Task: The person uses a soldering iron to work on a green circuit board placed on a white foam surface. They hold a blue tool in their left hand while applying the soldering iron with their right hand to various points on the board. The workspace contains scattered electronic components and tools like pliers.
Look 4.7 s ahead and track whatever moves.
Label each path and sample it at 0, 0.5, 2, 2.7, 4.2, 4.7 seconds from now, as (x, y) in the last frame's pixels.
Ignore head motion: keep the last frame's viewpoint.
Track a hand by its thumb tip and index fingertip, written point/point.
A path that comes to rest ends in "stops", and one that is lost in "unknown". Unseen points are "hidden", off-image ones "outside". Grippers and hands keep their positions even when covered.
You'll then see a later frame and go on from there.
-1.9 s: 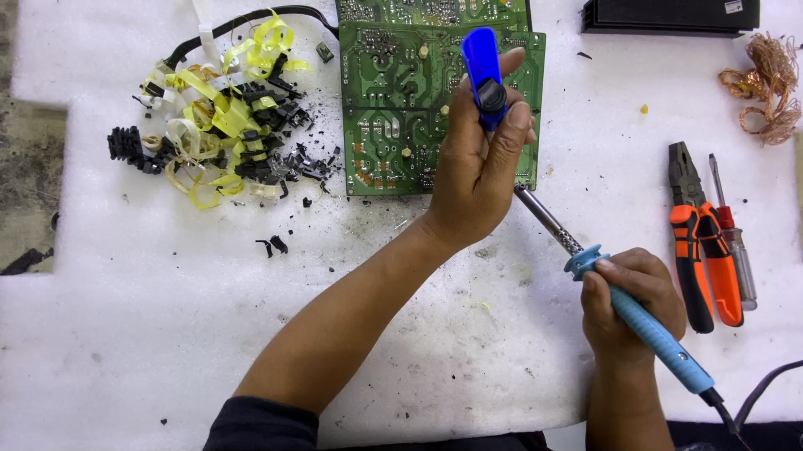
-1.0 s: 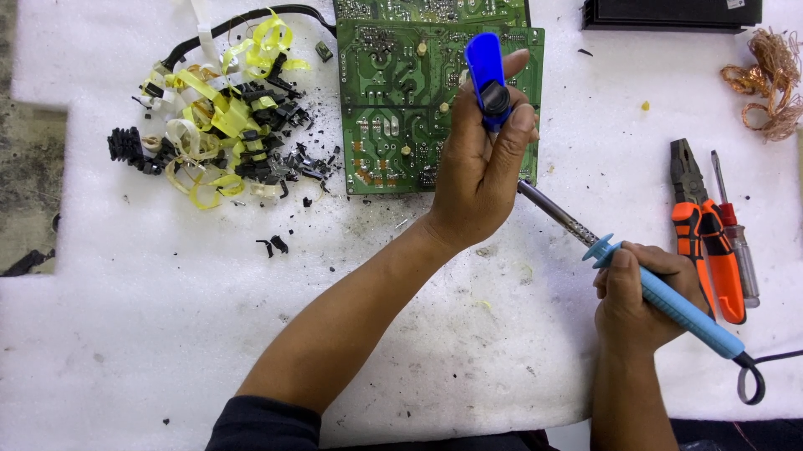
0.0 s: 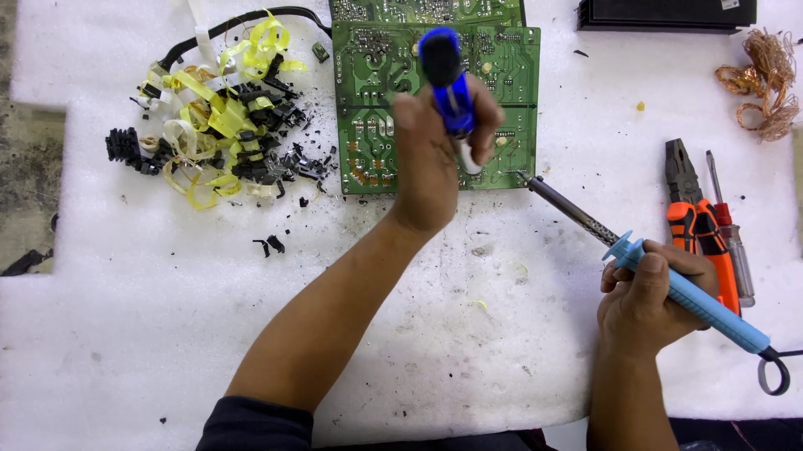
blue desoldering pump: (452, 98) (429, 61) (467, 89) (471, 92) (437, 66) (423, 62)
light blue soldering iron: (649, 268) (638, 267) (613, 278) (623, 270) (645, 269) (646, 264)
left hand: (409, 106)/(493, 125) (439, 79)/(432, 34) (496, 113)/(500, 73) (506, 119)/(502, 71) (445, 84)/(452, 40) (463, 85)/(458, 46)
right hand: (658, 254)/(655, 255) (644, 256)/(645, 253) (601, 261)/(614, 263) (615, 252)/(623, 247) (654, 254)/(651, 255) (651, 254)/(644, 248)

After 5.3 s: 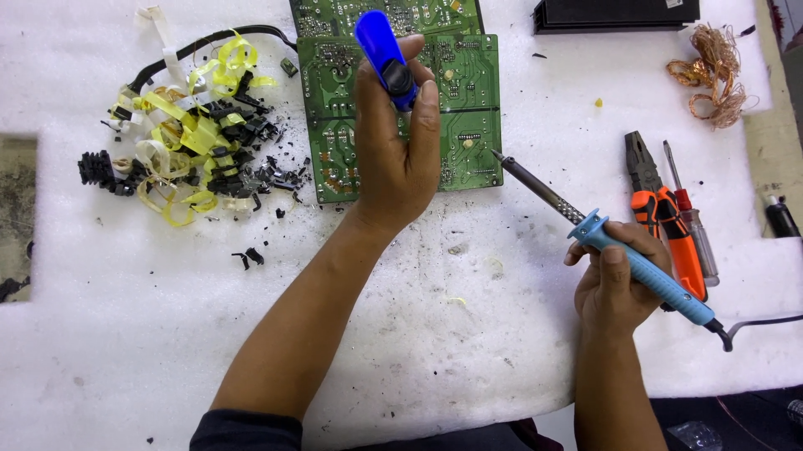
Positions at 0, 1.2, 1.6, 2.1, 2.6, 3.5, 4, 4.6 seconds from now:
blue desoldering pump: (393, 73) (405, 74) (411, 75) (413, 73) (422, 80) (423, 99) (407, 90) (417, 93)
light blue soldering iron: (611, 248) (608, 252) (606, 252) (603, 253) (578, 272) (582, 268) (585, 265) (576, 272)
left hand: (427, 91)/(415, 49) (434, 98)/(422, 48) (440, 101)/(427, 51) (442, 98)/(432, 49) (448, 105)/(436, 58) (454, 118)/(449, 78) (439, 104)/(429, 63) (446, 107)/(441, 69)
right hand: (614, 246)/(614, 229) (608, 245)/(607, 237) (606, 244)/(609, 236) (601, 246)/(602, 236) (569, 261)/(573, 252) (574, 256)/(581, 250) (578, 251)/(587, 243) (565, 259)/(578, 252)

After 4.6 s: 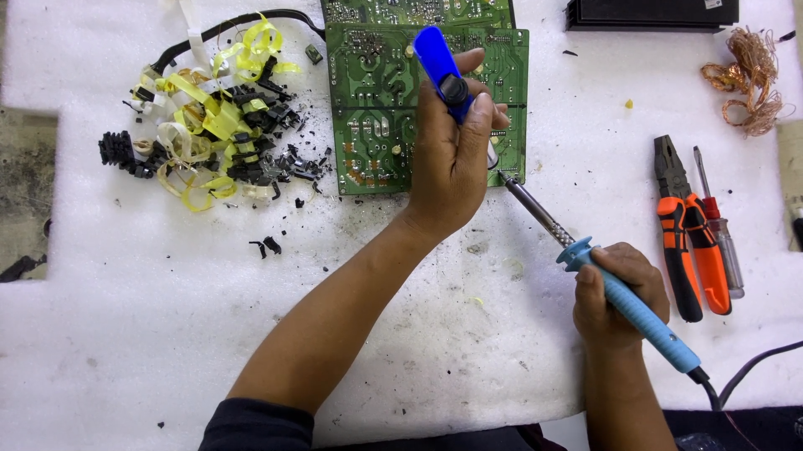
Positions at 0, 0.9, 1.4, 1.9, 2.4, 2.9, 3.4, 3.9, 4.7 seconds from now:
blue desoldering pump: (450, 85) (462, 91) (453, 89) (445, 89) (448, 89) (454, 91) (464, 94) (430, 87) (400, 71)
light blue soldering iron: (600, 277) (587, 282) (591, 280) (594, 278) (605, 272) (576, 284) (616, 264) (639, 258) (703, 142)
left hand: (480, 100)/(477, 61) (493, 109)/(487, 65) (483, 104)/(482, 65) (476, 101)/(474, 58) (480, 102)/(475, 59) (486, 106)/(484, 64) (497, 114)/(500, 97) (403, 80)/(475, 92) (429, 76)/(442, 53)
right hand: (589, 264)/(603, 256) (575, 271)/(589, 267) (576, 269)/(589, 265) (582, 266)/(594, 263) (594, 260)/(611, 256) (556, 274)/(576, 270) (613, 258)/(619, 247) (641, 254)/(649, 247) (754, 136)/(746, 131)

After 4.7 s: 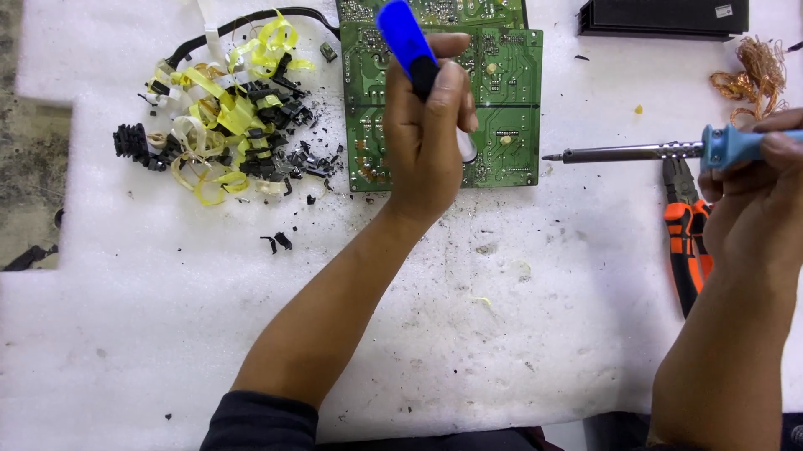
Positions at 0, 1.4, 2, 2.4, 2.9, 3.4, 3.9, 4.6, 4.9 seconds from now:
blue desoldering pump: (422, 70) (464, 82) (467, 80) (466, 57) (466, 69) (476, 66) (481, 72) (511, 78) (451, 70)
light blue soldering iron: (715, 148) (668, 142) (670, 152) (667, 153) (674, 154) (669, 160) (675, 155) (708, 132) (694, 135)
left hand: (451, 75)/(464, 53) (503, 97)/(501, 65) (508, 100)/(504, 60) (510, 80)/(495, 29) (503, 85)/(490, 31) (512, 87)/(494, 34) (513, 91)/(502, 40) (545, 107)/(553, 67) (440, 38)/(488, 85)
right hand: (767, 143)/(759, 138) (682, 140)/(681, 129) (688, 161)/(681, 145) (683, 161)/(675, 148) (686, 164)/(679, 150) (688, 177)/(677, 157) (691, 163)/(678, 149) (754, 120)/(728, 126) (730, 117)/(707, 129)

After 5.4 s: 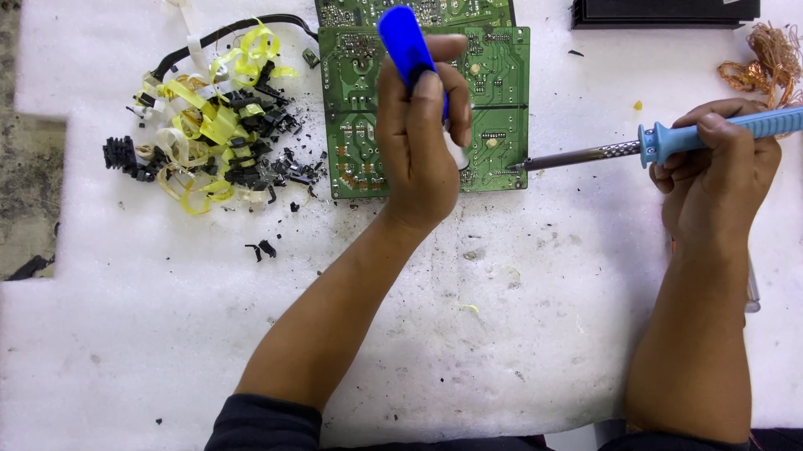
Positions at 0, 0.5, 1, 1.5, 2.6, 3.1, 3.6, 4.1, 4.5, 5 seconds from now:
blue desoldering pump: (420, 75) (464, 95) (463, 91) (433, 65) (449, 64) (450, 63) (455, 66) (458, 67) (459, 67) (451, 63)
light blue soldering iron: (675, 142) (670, 144) (674, 144) (697, 136) (646, 274) (643, 273) (627, 280) stops
left hand: (431, 78)/(462, 55) (491, 109)/(494, 84) (489, 104)/(491, 85) (466, 88)/(469, 58) (473, 89)/(470, 42) (474, 89)/(470, 40) (476, 91)/(474, 42) (479, 91)/(476, 40) (482, 91)/(477, 41) (476, 88)/(471, 34)
right hand: (704, 122)/(691, 133) (669, 122)/(679, 133) (681, 124)/(684, 136) (736, 115)/(726, 127) (651, 266)/(656, 263) (646, 263)/(651, 260) (627, 266)/(633, 264) (617, 270)/(629, 268) stops

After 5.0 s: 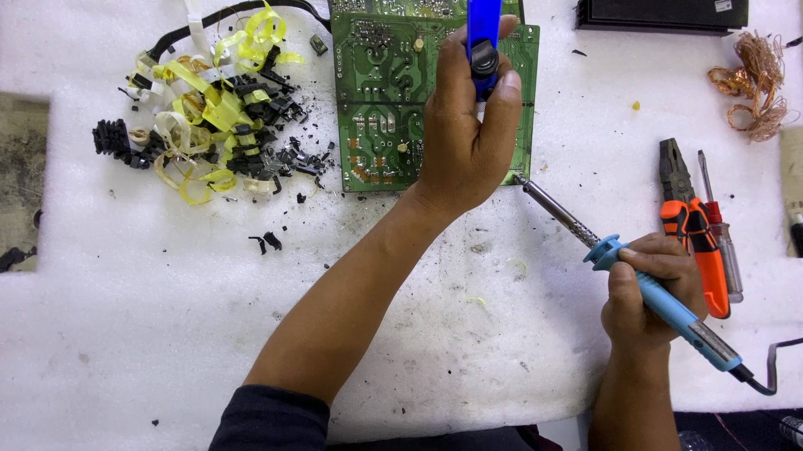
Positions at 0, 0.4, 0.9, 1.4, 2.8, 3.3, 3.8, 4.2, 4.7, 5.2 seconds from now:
blue desoldering pump: (483, 53) (483, 55) (491, 55) (492, 54) (492, 57) (496, 61) (498, 64) (496, 64) (489, 63) (479, 60)
light blue soldering iron: (629, 272) (632, 266) (651, 240) (657, 218) (661, 224) (666, 226) (655, 241) (652, 245) (661, 239) (671, 236)
left hand: (507, 79)/(505, 24) (510, 81)/(508, 30) (517, 86)/(511, 32) (513, 83)/(513, 29) (519, 86)/(512, 31) (524, 90)/(516, 35) (525, 92)/(517, 37) (525, 92)/(518, 38) (518, 90)/(514, 36) (508, 86)/(504, 37)
right hand: (625, 262)/(632, 260) (629, 255)/(636, 255) (635, 224)/(657, 218) (642, 198)/(668, 200) (641, 213)/(663, 204) (654, 212)/(667, 207) (643, 226)/(657, 222) (643, 228)/(659, 225) (644, 231)/(667, 222) (648, 234)/(672, 228)

